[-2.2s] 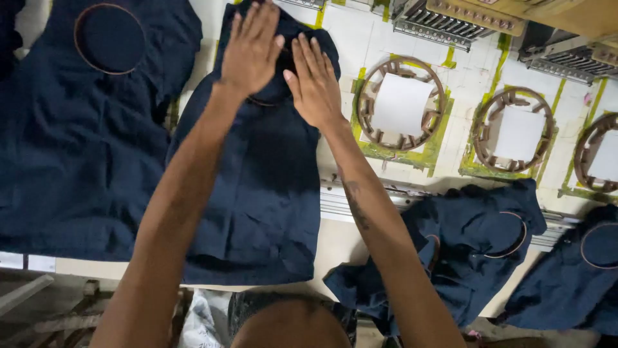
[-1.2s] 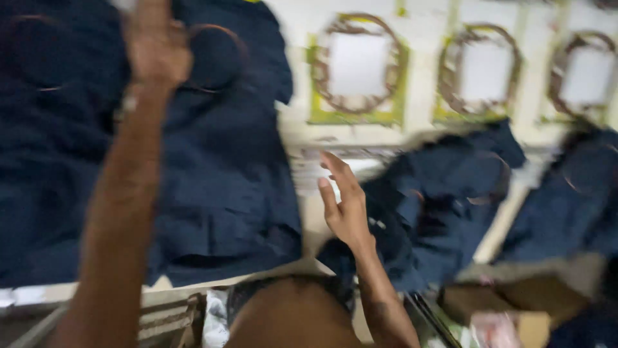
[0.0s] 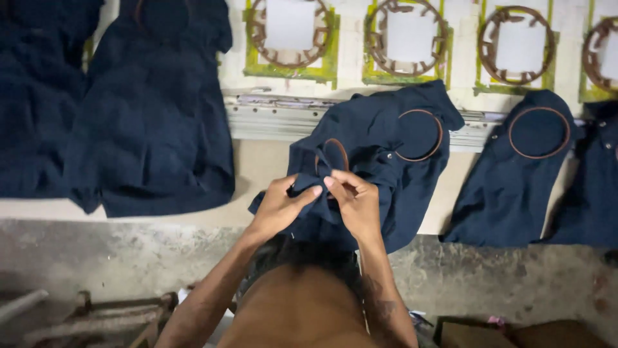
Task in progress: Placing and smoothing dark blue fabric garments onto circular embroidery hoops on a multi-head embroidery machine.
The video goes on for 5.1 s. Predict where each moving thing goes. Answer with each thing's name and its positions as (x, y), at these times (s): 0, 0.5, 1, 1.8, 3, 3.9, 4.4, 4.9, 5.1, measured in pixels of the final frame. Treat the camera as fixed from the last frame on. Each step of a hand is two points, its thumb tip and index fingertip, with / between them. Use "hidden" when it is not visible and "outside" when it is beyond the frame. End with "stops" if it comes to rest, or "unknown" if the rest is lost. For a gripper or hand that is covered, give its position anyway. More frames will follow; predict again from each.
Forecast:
dark blue polo shirt with hoop: (317, 189) (321, 195) (306, 193) (307, 206) (310, 227) (284, 222) (266, 163) (264, 111) (270, 89)
left hand: (317, 187)/(313, 194) (327, 201)/(323, 203) (325, 218)/(304, 202) (281, 193)/(283, 187) (318, 202)/(319, 218) (257, 189)/(254, 149) (227, 137)/(237, 111) (232, 107)/(247, 69) (243, 51)/(246, 38)
right hand: (326, 180)/(329, 176) (331, 187)/(331, 191) (296, 193)/(297, 191) (323, 193)/(330, 181) (352, 194)/(349, 184) (317, 244)/(401, 115) (364, 152)/(357, 138) (314, 85)/(317, 72) (316, 61)/(322, 46)

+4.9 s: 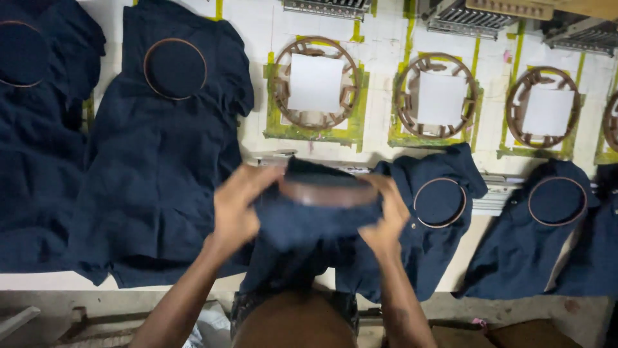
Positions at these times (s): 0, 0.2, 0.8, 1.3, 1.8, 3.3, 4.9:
dark blue polo shirt with hoop: (304, 222) (301, 173) (297, 156) (295, 155) (295, 161) (297, 178) (305, 183)
left hand: (263, 199)/(284, 172) (268, 120)/(273, 109) (295, 74)/(284, 74) (293, 77)/(286, 80) (305, 91)/(299, 69) (289, 167)/(269, 141) (208, 226)/(217, 205)
right hand: (356, 187)/(360, 176) (349, 138)/(356, 122) (339, 101)/(351, 73) (337, 106)/(350, 75) (335, 112)/(346, 85) (321, 121)/(362, 80) (392, 191)/(393, 180)

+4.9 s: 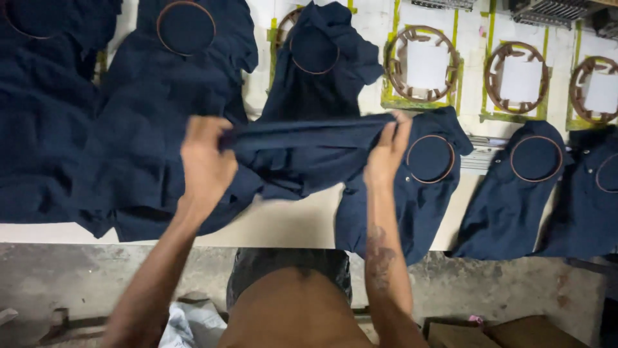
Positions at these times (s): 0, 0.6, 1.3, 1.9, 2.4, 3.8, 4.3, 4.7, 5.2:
left hand: (219, 150)/(229, 121) (203, 173)/(222, 157) unknown
right hand: (388, 124)/(389, 111) (404, 184)/(385, 150) (328, 95)/(334, 69) (297, 15)/(301, 13) (281, 7)/(285, 4) (354, 39)/(354, 33) (328, 76)/(341, 48) (321, 83)/(337, 49) (337, 49)/(367, 20)

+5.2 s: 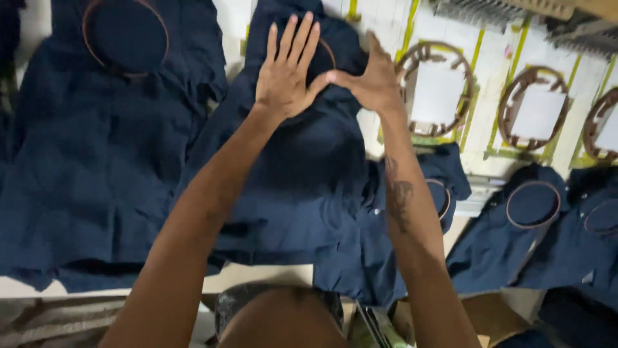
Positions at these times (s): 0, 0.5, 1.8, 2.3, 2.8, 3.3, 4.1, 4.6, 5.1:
dark blue polo shirt with hoop: (290, 150) (286, 149) (284, 149) (290, 150) (290, 138) (289, 139) (291, 136) (290, 142) (292, 134)
left hand: (334, 72)/(319, 23) (340, 84)/(318, 25) (339, 82)/(317, 24) (336, 80)/(318, 24) (341, 72)/(317, 4) (339, 60)/outside (338, 59)/outside (329, 61)/outside (353, 65)/(360, 24)
right hand: (328, 73)/(370, 33) (344, 71)/(350, 63) (329, 81)/(346, 59) (356, 52)/(376, 39) (352, 30)/(357, 31) (366, 14)/(363, 22) (355, 11)/(366, 30) (328, 63)/(342, 27) (376, 75)/(392, 58)

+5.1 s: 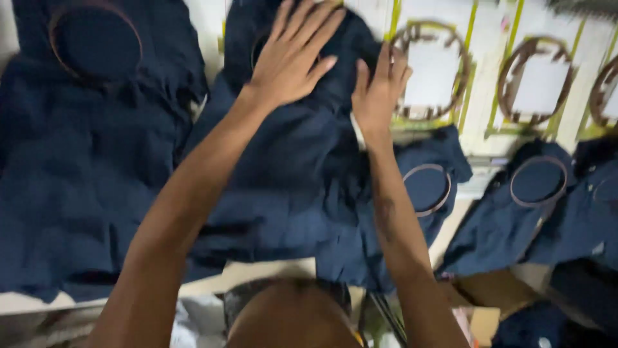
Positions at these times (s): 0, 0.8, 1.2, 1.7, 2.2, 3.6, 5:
dark blue polo shirt with hoop: (280, 140) (284, 147) (281, 150) (278, 149) (278, 145) (264, 156) (264, 156)
left hand: (336, 63)/(338, 20) (349, 65)/(350, 26) (349, 63)/(350, 24) (358, 76)/(350, 24) (355, 73)/(348, 22) (326, 165)/(319, 124) (335, 165)/(337, 157)
right hand: (361, 70)/(376, 51) (365, 92)/(358, 90) (363, 102)/(361, 84) (349, 135)/(343, 148) (355, 100)/(355, 85) (331, 95)/(341, 67) (314, 96)/(326, 57)

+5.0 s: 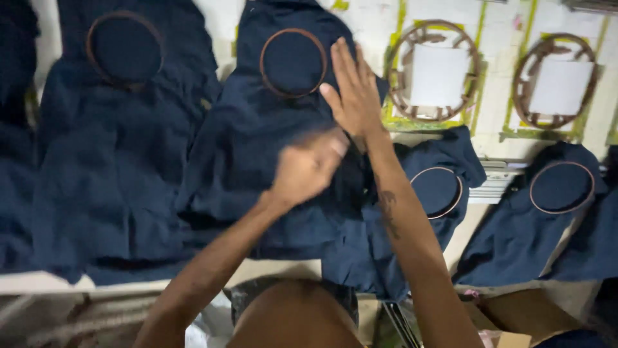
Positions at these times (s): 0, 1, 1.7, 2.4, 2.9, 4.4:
dark blue polo shirt with hoop: (410, 208) (407, 216) outside (531, 329) (516, 324) (504, 294)
left hand: (340, 155)/(343, 147) (294, 202)/(289, 171) outside (515, 288)/(511, 273) (515, 301)/(517, 300) (455, 277)/(442, 266)
right hand: (322, 88)/(333, 48) (454, 170)/(473, 152) outside (546, 306)/(565, 299) (539, 289)/(532, 293) (495, 302)/(499, 298)

